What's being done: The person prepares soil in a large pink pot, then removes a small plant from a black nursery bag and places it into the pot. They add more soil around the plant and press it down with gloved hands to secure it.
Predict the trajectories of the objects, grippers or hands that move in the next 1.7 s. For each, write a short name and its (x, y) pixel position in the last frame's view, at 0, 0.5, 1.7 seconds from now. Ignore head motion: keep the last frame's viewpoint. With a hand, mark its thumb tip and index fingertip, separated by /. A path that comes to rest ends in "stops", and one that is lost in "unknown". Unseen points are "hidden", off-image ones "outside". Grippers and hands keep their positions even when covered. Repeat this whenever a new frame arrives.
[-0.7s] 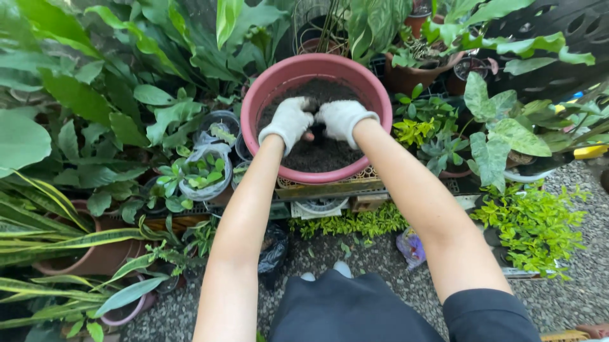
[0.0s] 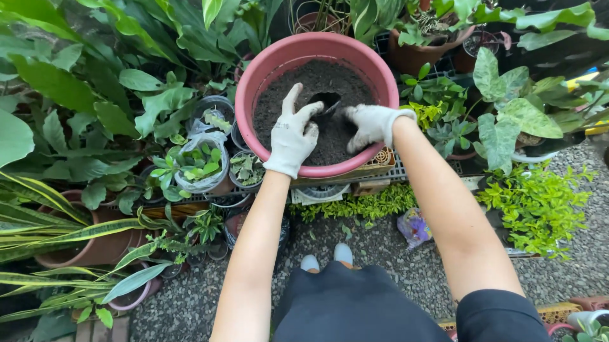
small black nursery bag: (324, 105) (322, 108) (311, 116)
left hand: (312, 126)/(320, 106) (313, 109)/(310, 97) (301, 112)/(302, 102)
right hand: (353, 151)/(346, 115) (350, 121)/(341, 109) (327, 109)/(315, 100)

